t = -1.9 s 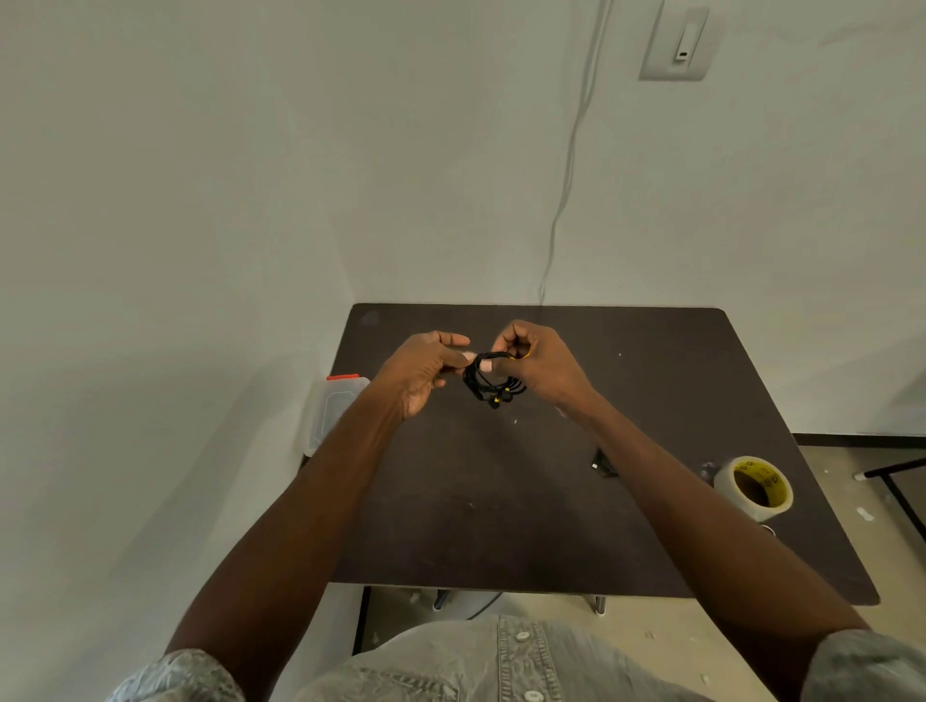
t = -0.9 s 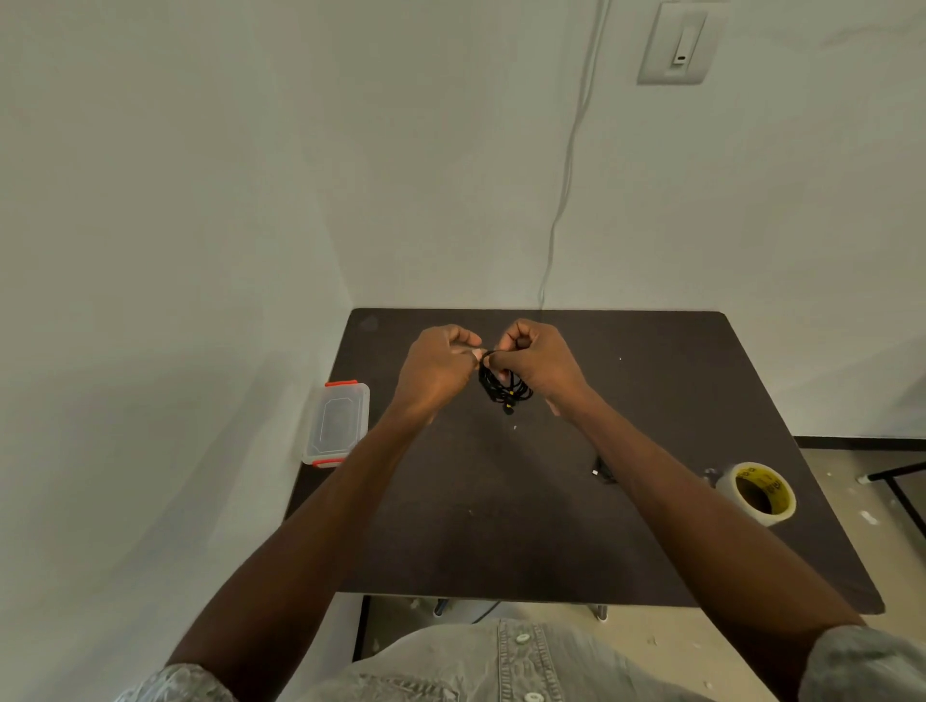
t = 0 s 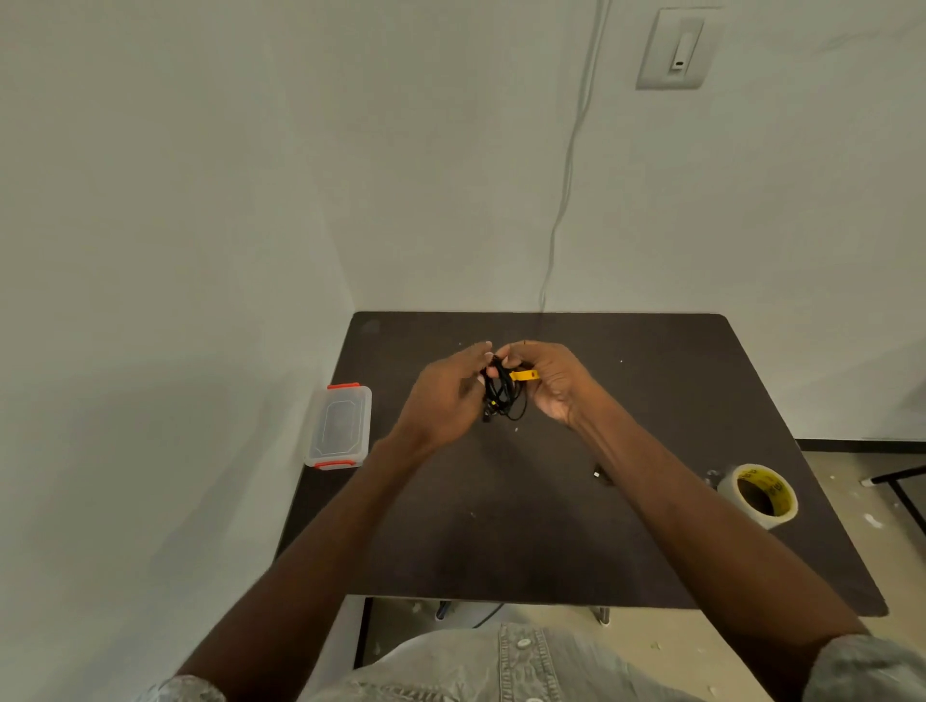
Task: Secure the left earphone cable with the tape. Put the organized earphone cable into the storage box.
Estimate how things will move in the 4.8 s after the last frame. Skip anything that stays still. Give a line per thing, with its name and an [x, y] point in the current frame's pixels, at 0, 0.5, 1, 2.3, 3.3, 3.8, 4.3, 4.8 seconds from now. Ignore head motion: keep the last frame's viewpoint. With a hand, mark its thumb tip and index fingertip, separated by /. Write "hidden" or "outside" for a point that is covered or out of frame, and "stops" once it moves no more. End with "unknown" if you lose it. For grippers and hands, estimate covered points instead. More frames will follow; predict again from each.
coiled black earphones with yellow tag: [503, 388] [505, 385] [509, 387] [498, 404] [547, 471] [566, 470] stops
clear plastic box with red latches: [337, 427] [337, 427] [337, 427] [337, 427] [337, 427] [337, 427] [343, 424] [477, 478]
clear plastic lid: [339, 424] [339, 424] [339, 424] [339, 424] [339, 424] [339, 424] [343, 420] [477, 473]
left hand: [479, 376]/[486, 344] [482, 348]/[490, 355] [490, 354]/[499, 354] [486, 396]/[488, 401] [525, 464]/[531, 460] [495, 468]/[502, 471] [344, 435]/[313, 468] [439, 472]/[441, 453]
right hand: [507, 369]/[498, 361] [509, 360]/[502, 352] [513, 361]/[508, 353] [488, 405]/[492, 398] [546, 467]/[545, 470] [608, 446]/[593, 445] [486, 453]/[473, 457] [517, 460]/[520, 469]

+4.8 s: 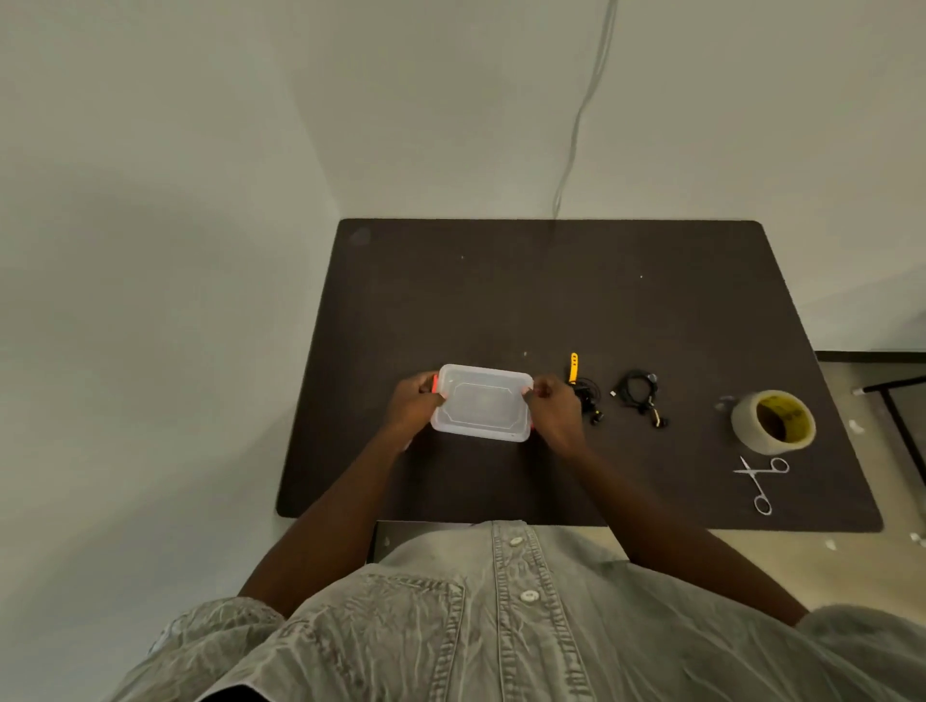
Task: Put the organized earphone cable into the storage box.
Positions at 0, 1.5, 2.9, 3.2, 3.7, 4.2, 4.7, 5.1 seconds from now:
coiled black earphones with yellow tag: [583, 398] [583, 398] [592, 400] [595, 382] [498, 401] [474, 412] stops
coiled black earphone cable: [637, 389] [637, 389] [641, 386] [645, 398] [555, 394] [494, 413] [498, 418] [499, 419]
clear plastic lid: [483, 401] [406, 370] [404, 382] stops
left hand: [443, 401]/[445, 381] [430, 376]/[385, 375] [564, 395]/[563, 396] [572, 374]/[567, 376] [470, 380]/[466, 387] [453, 403]/[448, 402] [462, 410]/[458, 401] [437, 413]/[386, 387]
right hand: [527, 389]/[530, 398] [552, 421]/[542, 415] [656, 393]/[666, 398] [656, 390]/[666, 401] [565, 384]/[571, 392] [527, 413]/[523, 421] [525, 413]/[520, 415] [521, 405]/[519, 408]

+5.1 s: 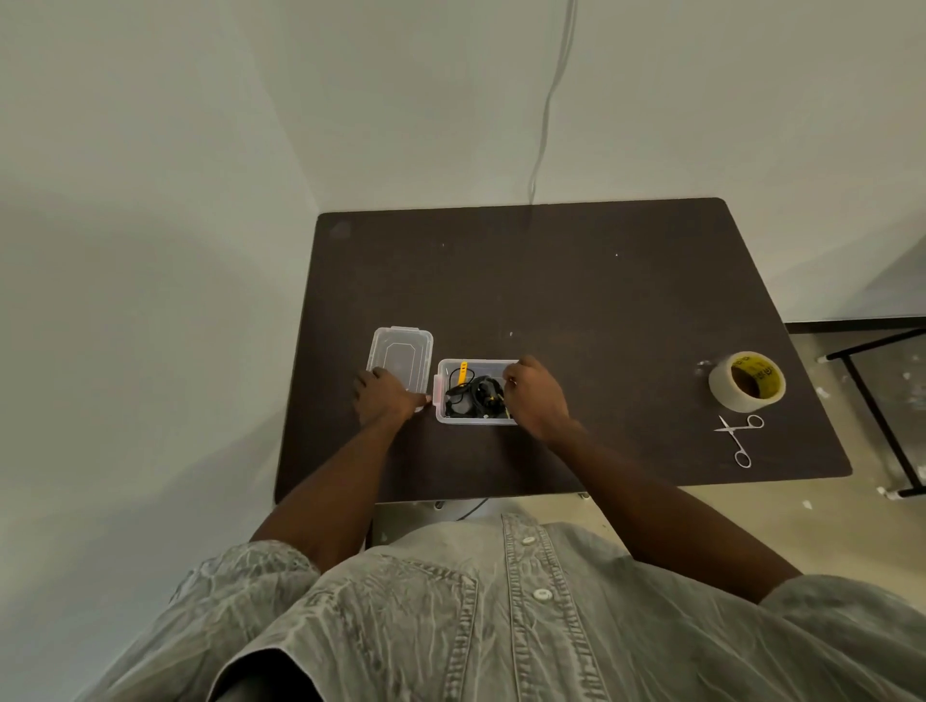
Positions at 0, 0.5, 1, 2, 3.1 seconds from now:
coiled black earphones with yellow tag: [462, 397] [462, 397] [462, 397] [462, 397] [342, 366]
coiled black earphone cable: [489, 395] [489, 395] [489, 395] [489, 395] [353, 347]
clear plastic box with red latches: [476, 394] [484, 397] [484, 397] [484, 394] [351, 355]
clear plastic lid: [399, 365] [468, 350] [482, 381] [483, 390] [350, 351]
left hand: [430, 396]/[378, 375] [456, 401]/[449, 334] [441, 375]/[444, 390] [443, 389]/[435, 388] [341, 372]/[329, 389]
right hand: [513, 379]/[510, 384] [499, 331]/[496, 340] [524, 370]/[524, 373] [537, 384]/[535, 387] [471, 371]/[472, 363]

